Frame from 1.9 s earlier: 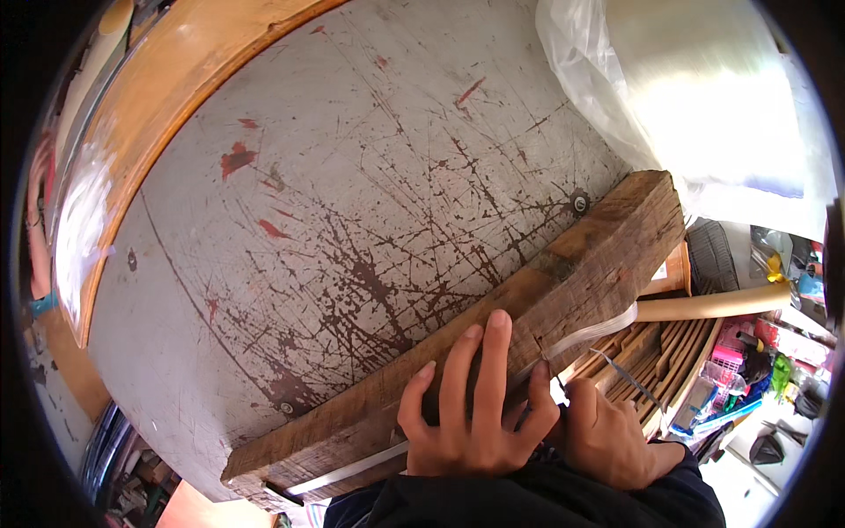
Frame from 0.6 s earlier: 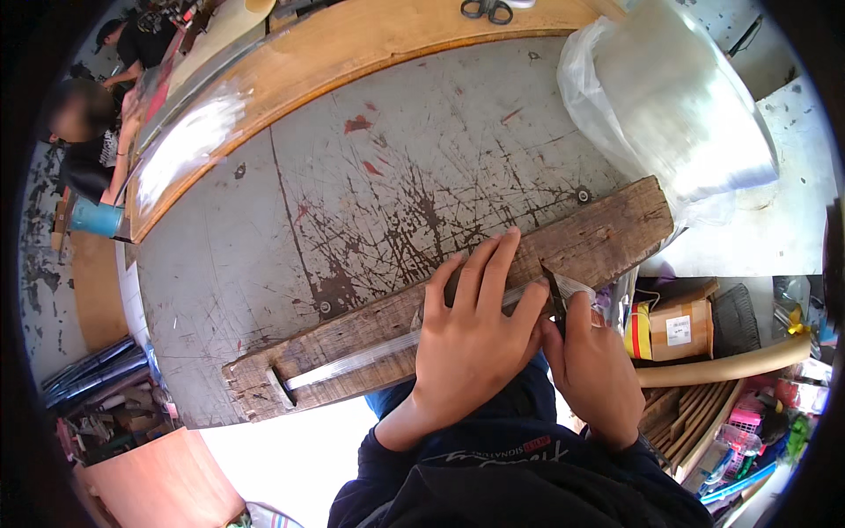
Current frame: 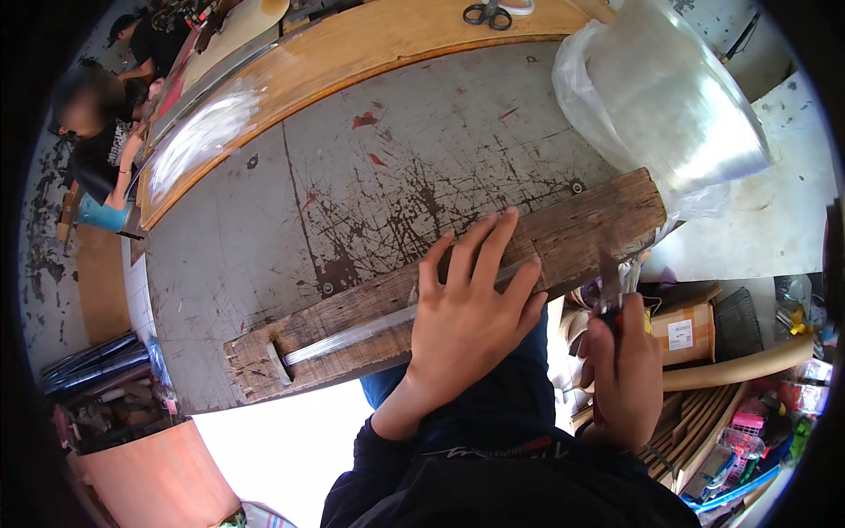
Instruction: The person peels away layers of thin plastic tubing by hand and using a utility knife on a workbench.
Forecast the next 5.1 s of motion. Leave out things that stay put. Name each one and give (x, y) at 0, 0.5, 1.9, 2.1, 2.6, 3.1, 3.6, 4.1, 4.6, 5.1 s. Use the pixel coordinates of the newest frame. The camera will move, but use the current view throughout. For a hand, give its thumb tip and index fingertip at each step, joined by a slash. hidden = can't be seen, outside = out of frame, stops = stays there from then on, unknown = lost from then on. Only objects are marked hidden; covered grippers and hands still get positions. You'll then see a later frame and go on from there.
red utility knife: (611, 306) (569, 275) (594, 255) (580, 242) (555, 288) (541, 157) (513, 120) (530, 125) (530, 125) (524, 109)
short clear plastic tubing strip: (403, 315) (405, 316) (391, 321) (372, 327) (379, 331) (354, 279) (397, 191) (395, 192) (390, 195) (401, 194)
left hand: (529, 293)/(527, 268) (517, 276)/(521, 250) (496, 293)/(501, 271) (477, 296)/(478, 279) (481, 311)/(485, 298) (407, 223)/(416, 185) (294, 230)/(314, 207) (296, 257)/(318, 202) (309, 247)/(330, 213) (303, 241)/(317, 197)
right hand: (579, 330)/(602, 312) (550, 273)/(554, 240) (566, 264)/(574, 250) (564, 246)/(570, 234) (535, 301)/(540, 266) (486, 185)/(500, 153) (512, 161)/(517, 146) (522, 152)/(522, 146) (519, 151)/(515, 144) (493, 121)/(499, 103)

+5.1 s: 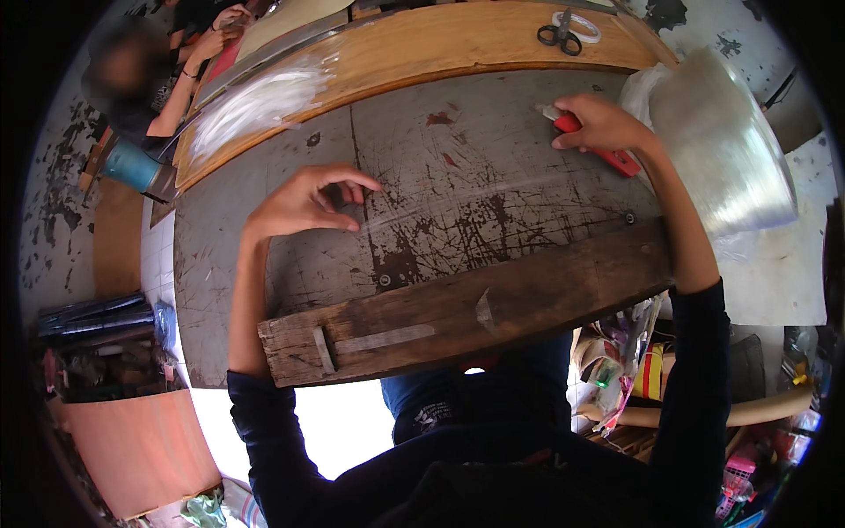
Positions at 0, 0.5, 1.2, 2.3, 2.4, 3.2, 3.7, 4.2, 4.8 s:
red utility knife: (588, 136) (627, 168) stops
long clear plastic tubing strand: hidden hidden (685, 273) (702, 312) (703, 310) (599, 398) (556, 325) (560, 338) (541, 357)
left hand: (355, 230)/(376, 188) (288, 146)/(303, 137) (176, 135)/(192, 114) (479, 474)/(502, 446) (486, 475)/(510, 449) (516, 439)/(528, 406) (449, 400)/(434, 397) (514, 400)/(492, 372) (522, 367)/(508, 350)
right hand: (554, 142)/(560, 125) (594, 165)/(614, 149) (687, 277)/(674, 274) (712, 301)/(704, 298) (713, 301)/(704, 299) (646, 390)/(602, 390) (671, 265)/(680, 273) (530, 391)/(530, 370) (519, 370)/(528, 341)

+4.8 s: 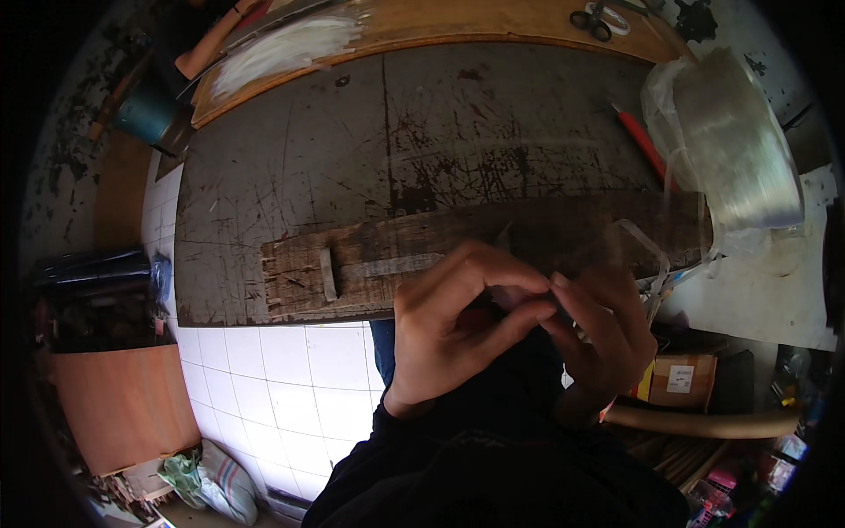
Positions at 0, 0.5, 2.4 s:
long clear plastic tubing strand: (561, 293) (554, 285) (387, 282)
left hand: (541, 304)/(530, 278) (551, 303)/(541, 255) (369, 290)/(341, 292)
right hand: (534, 314)/(551, 271) (555, 303)/(575, 274) (417, 284)/(400, 270)

